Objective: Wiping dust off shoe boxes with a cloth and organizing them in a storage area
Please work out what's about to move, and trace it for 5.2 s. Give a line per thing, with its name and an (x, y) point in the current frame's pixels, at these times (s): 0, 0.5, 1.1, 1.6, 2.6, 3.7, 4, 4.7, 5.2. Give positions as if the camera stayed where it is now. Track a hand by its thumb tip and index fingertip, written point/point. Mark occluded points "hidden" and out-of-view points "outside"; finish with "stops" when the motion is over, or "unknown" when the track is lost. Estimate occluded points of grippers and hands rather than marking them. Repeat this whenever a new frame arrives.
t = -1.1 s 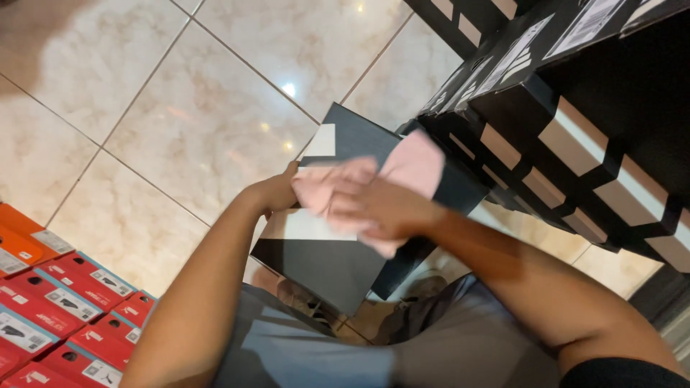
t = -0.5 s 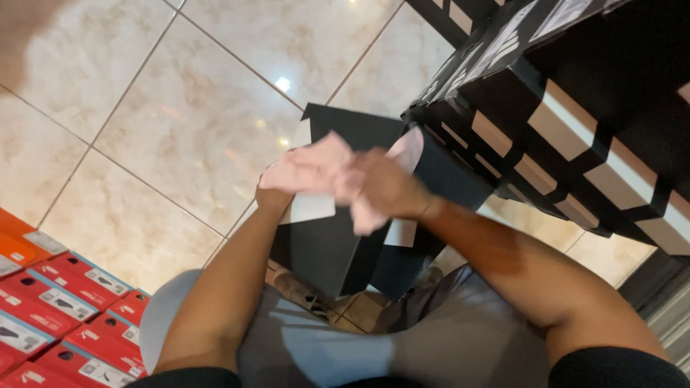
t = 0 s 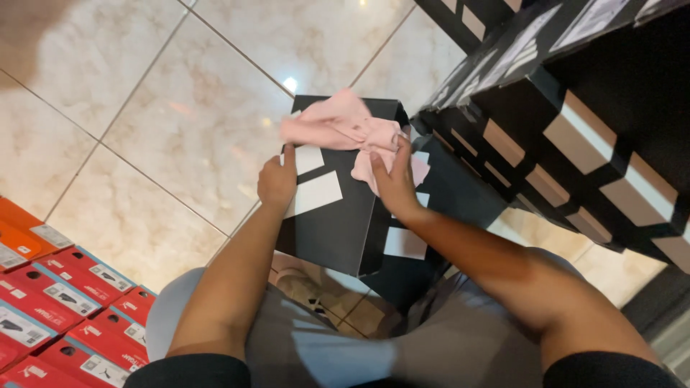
pink cloth: (354, 135) (379, 117) (296, 94) (292, 84) (271, 260) (229, 186) (226, 213) (376, 148) (360, 131)
black shoe box with white stripes: (336, 185) (332, 184) (259, 158) (256, 163) (246, 156) (248, 146) (247, 150) (309, 147) (293, 134)
left hand: (289, 148)/(282, 161) (308, 143)/(294, 156) (222, 139)/(205, 146) (216, 148)/(204, 155) (207, 150)/(197, 154) (229, 183)/(221, 168) (192, 181)/(194, 175) (352, 145)/(351, 113) (382, 149)/(365, 120)
right hand: (371, 156)/(391, 137) (386, 136)/(411, 129) (304, 134)/(319, 121) (299, 107)/(297, 101) (281, 239)/(271, 236) (277, 168)/(276, 130) (284, 166)/(283, 130) (441, 114)/(417, 124) (414, 108)/(402, 118)

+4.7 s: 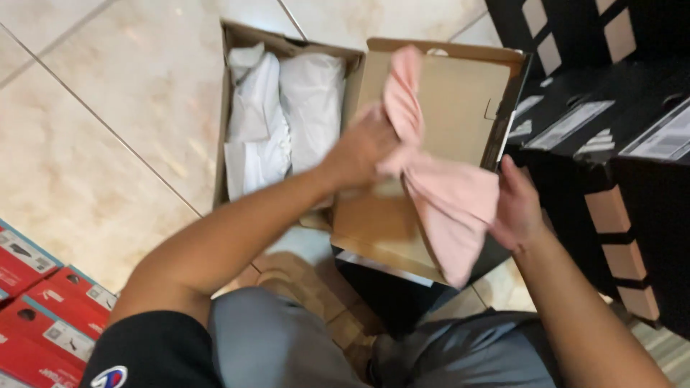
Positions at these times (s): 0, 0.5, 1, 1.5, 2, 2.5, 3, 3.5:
pink cloth: (431, 178) (415, 153) (415, 181) (369, 177) (405, 155) (435, 143) (178, 111) (192, 203)
black shoe box with white stripes: (340, 151) (334, 136) (330, 134) (329, 144) (329, 146) (329, 148) (306, 133) (283, 142)
left hand: (403, 167)/(412, 131) (437, 180)/(424, 142) (416, 216)/(439, 171) (358, 221)/(394, 189) (406, 203)/(426, 159) (443, 172)/(455, 132) (207, 144)/(207, 143) (196, 209)/(179, 176)
right hand: (510, 159)/(472, 159) (493, 149)/(470, 153) (479, 163)/(463, 148) (485, 159)/(468, 144) (485, 164)/(467, 151) (485, 163)/(469, 151) (448, 240)/(409, 195) (364, 242)/(350, 201)

